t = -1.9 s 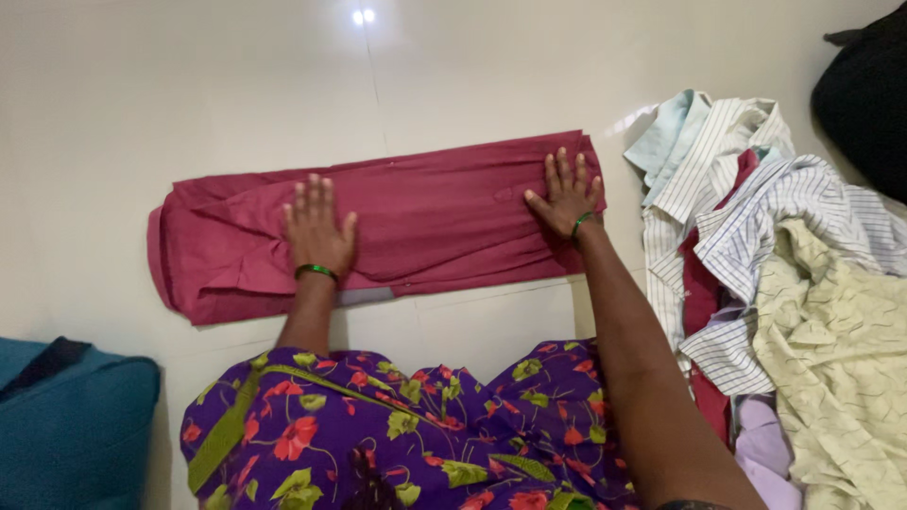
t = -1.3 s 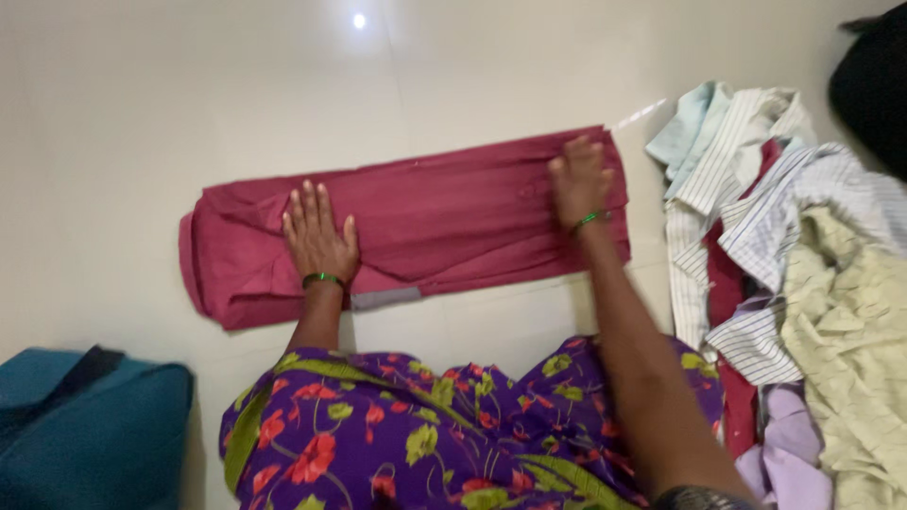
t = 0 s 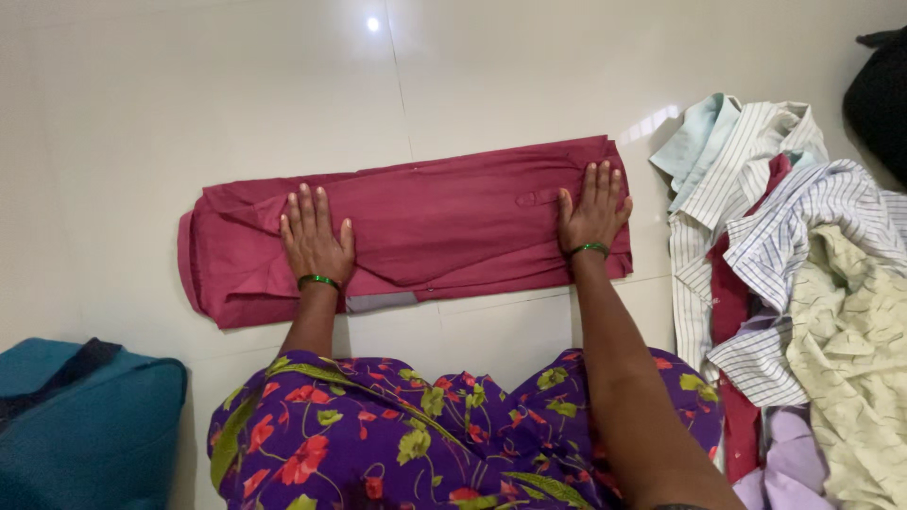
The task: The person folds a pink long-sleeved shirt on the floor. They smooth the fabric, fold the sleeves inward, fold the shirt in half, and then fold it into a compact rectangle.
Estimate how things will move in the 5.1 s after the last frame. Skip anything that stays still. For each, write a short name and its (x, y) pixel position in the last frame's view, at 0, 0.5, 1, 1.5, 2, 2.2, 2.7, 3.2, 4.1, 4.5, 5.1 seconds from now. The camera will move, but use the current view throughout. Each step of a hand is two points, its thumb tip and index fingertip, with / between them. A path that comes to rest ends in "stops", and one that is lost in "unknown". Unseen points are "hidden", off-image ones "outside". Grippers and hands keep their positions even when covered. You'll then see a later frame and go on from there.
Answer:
pink long-sleeved shirt: (407, 232) (413, 232) (423, 239) (422, 238) (416, 243) (416, 245) (420, 243) (423, 247) (423, 229) (425, 231) (416, 236)
left hand: (347, 222)/(317, 189) (530, 225)/(511, 181) (386, 214)/(351, 184) (294, 198)/(265, 178) (273, 210)/(257, 192) (276, 214)/(256, 194) (271, 213)/(240, 191) (400, 223)/(368, 191) (363, 248)/(329, 218) (403, 265)/(379, 231) (428, 278)/(407, 243)
right hand: (562, 191)/(593, 164) (563, 191)/(595, 164) (567, 194)/(596, 168) (568, 195)/(598, 169) (572, 180)/(591, 153) (557, 175)/(574, 148) (562, 175)/(575, 153) (520, 198)/(541, 162) (618, 201)/(652, 198) (595, 213)/(629, 214) (586, 218)/(614, 213)

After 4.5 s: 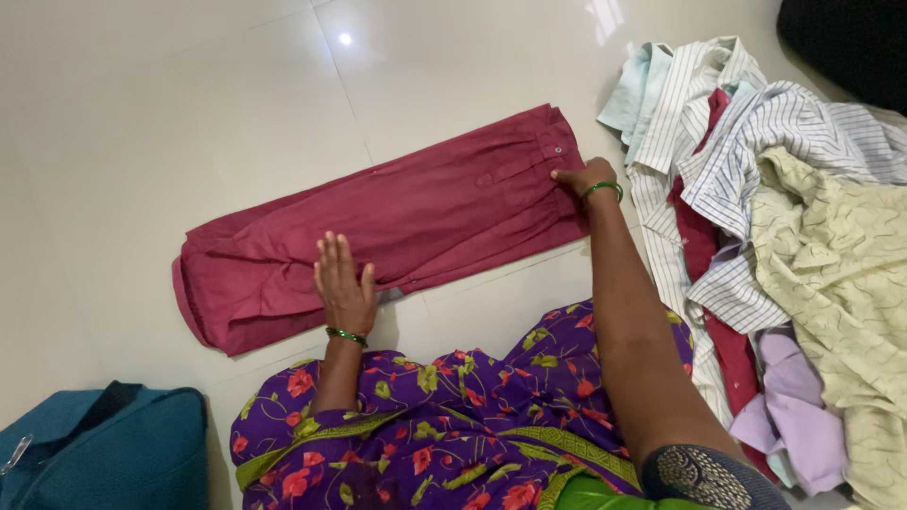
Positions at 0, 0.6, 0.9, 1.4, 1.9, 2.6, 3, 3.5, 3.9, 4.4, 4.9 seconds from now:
pink long-sleeved shirt: (385, 227) (378, 233) (377, 233) (365, 237) (351, 252) (320, 260) (314, 264) (309, 264) (319, 274) stops
left hand: (368, 264)/(337, 235) (396, 273)/(367, 242) (392, 268)/(363, 239) (371, 215)/(401, 190) (379, 206)/(418, 185) (382, 235)/(374, 209) (355, 245)/(348, 220) (341, 243)/(307, 224) (409, 208)/(391, 176) (366, 215)/(342, 185) (361, 216)/(339, 185)
right hand: (551, 175)/(586, 170) (544, 182)/(570, 172) (543, 182)/(549, 168) (546, 185)/(538, 158) (498, 202)/(478, 152) (495, 213)/(502, 184) (456, 216)/(465, 185) (420, 233)/(429, 190) (415, 202)/(416, 166) (405, 202)/(419, 162) (412, 213)/(432, 173)

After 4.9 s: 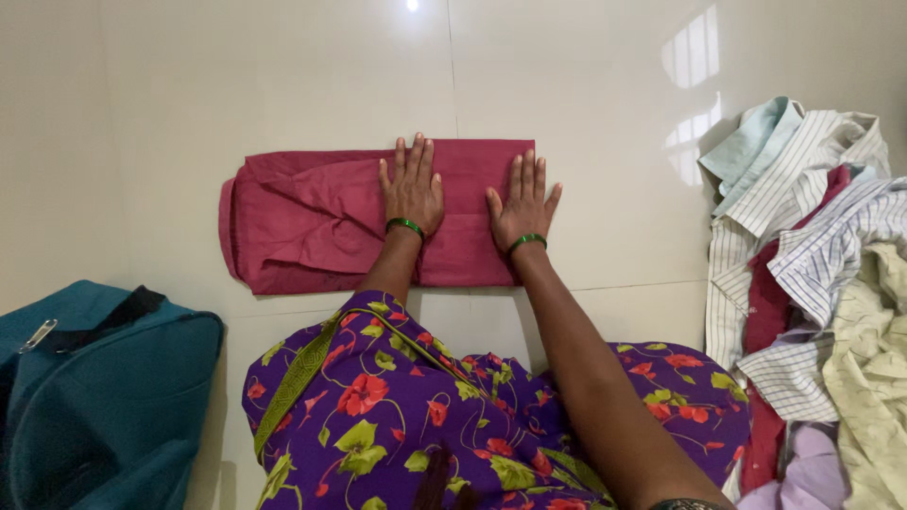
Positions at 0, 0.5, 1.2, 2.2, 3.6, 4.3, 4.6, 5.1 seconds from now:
left hand: (438, 176)/(427, 138) (436, 177)/(427, 140) (448, 225)/(437, 187) (448, 223)/(433, 183) (515, 194)/(505, 160) (418, 175)/(390, 141) (476, 259)/(476, 222) (422, 262)/(415, 246)
right hand: (489, 189)/(521, 156) (498, 221)/(530, 187) (500, 218)/(533, 183) (513, 124)/(539, 96) (495, 228)/(516, 189) (492, 221)/(518, 188) stops

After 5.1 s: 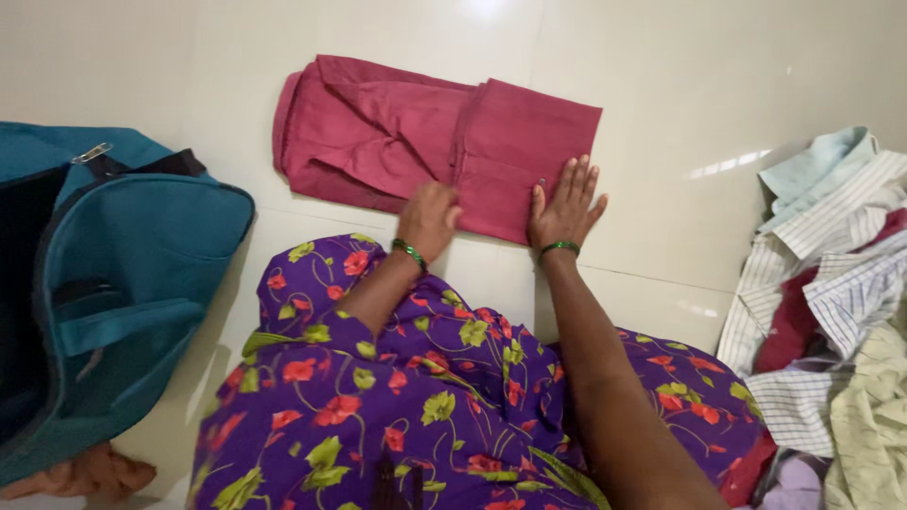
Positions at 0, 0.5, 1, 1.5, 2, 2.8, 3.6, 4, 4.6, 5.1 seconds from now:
left hand: (456, 209)/(453, 191) (458, 229)/(461, 223) (455, 232)/(457, 231) (450, 236)/(467, 233) (453, 235)/(459, 231) (472, 209)/(452, 208) (460, 200)/(457, 196) (556, 216)/(559, 177) (493, 177)/(492, 135) (490, 178)/(485, 135)

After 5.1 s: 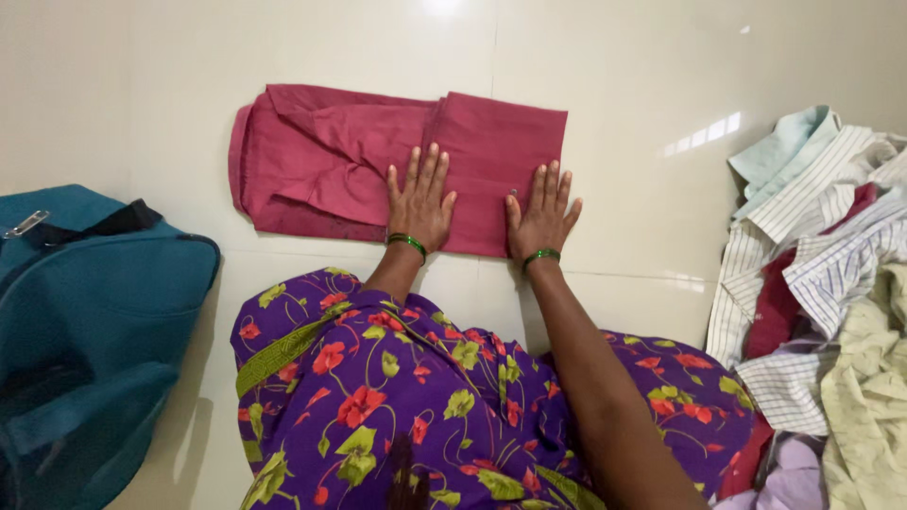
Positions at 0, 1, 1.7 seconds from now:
right hand: (509, 195)/(545, 166) (462, 148)/(484, 104) (525, 100)/(566, 68)

